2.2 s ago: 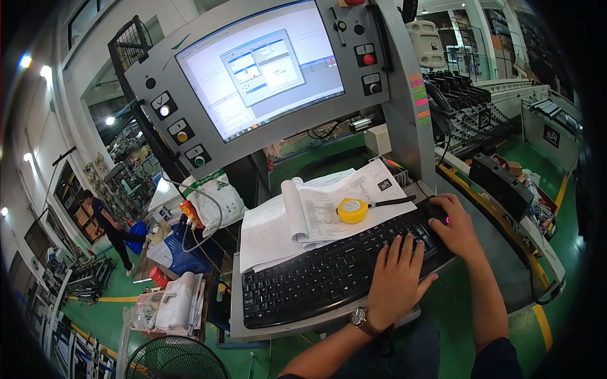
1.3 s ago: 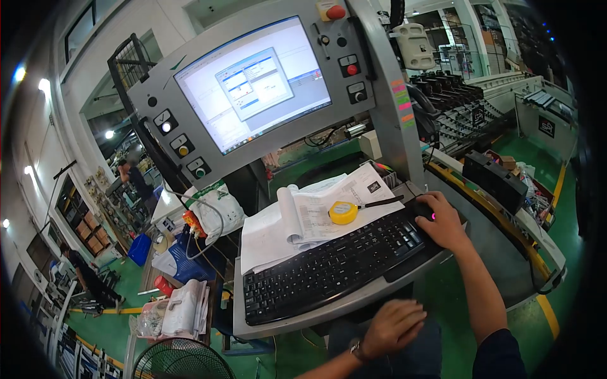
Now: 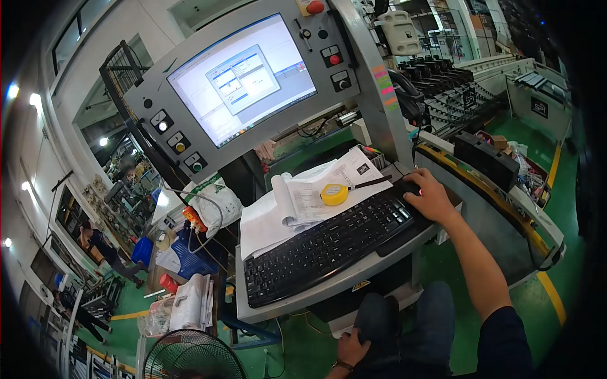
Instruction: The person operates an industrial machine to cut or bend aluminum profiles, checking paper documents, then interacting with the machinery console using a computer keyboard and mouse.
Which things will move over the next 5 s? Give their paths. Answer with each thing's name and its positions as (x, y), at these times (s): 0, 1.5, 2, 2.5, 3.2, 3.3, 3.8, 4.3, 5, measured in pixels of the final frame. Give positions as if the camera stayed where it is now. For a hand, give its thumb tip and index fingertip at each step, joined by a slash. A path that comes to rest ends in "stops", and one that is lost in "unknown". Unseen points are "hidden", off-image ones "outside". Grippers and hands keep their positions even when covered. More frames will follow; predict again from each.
left hand: (369, 343)/(358, 331) (226, 277)/(221, 269) (256, 278)/(239, 264) (264, 282)/(244, 263) stops
right hand: (407, 196)/(407, 179) (405, 216)/(402, 215) (356, 237)/(351, 231) (407, 195)/(406, 174) stops

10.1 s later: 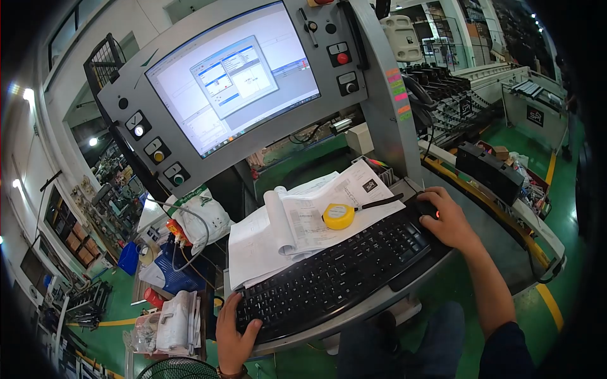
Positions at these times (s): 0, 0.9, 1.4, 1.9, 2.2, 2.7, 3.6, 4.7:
right hand: (426, 219)/(422, 198) (421, 220)/(420, 198) (418, 235)/(414, 229) (402, 248)/(394, 245) (418, 245)/(411, 244) (404, 248)/(398, 242) (423, 216)/(424, 194) (428, 222)/(421, 201)

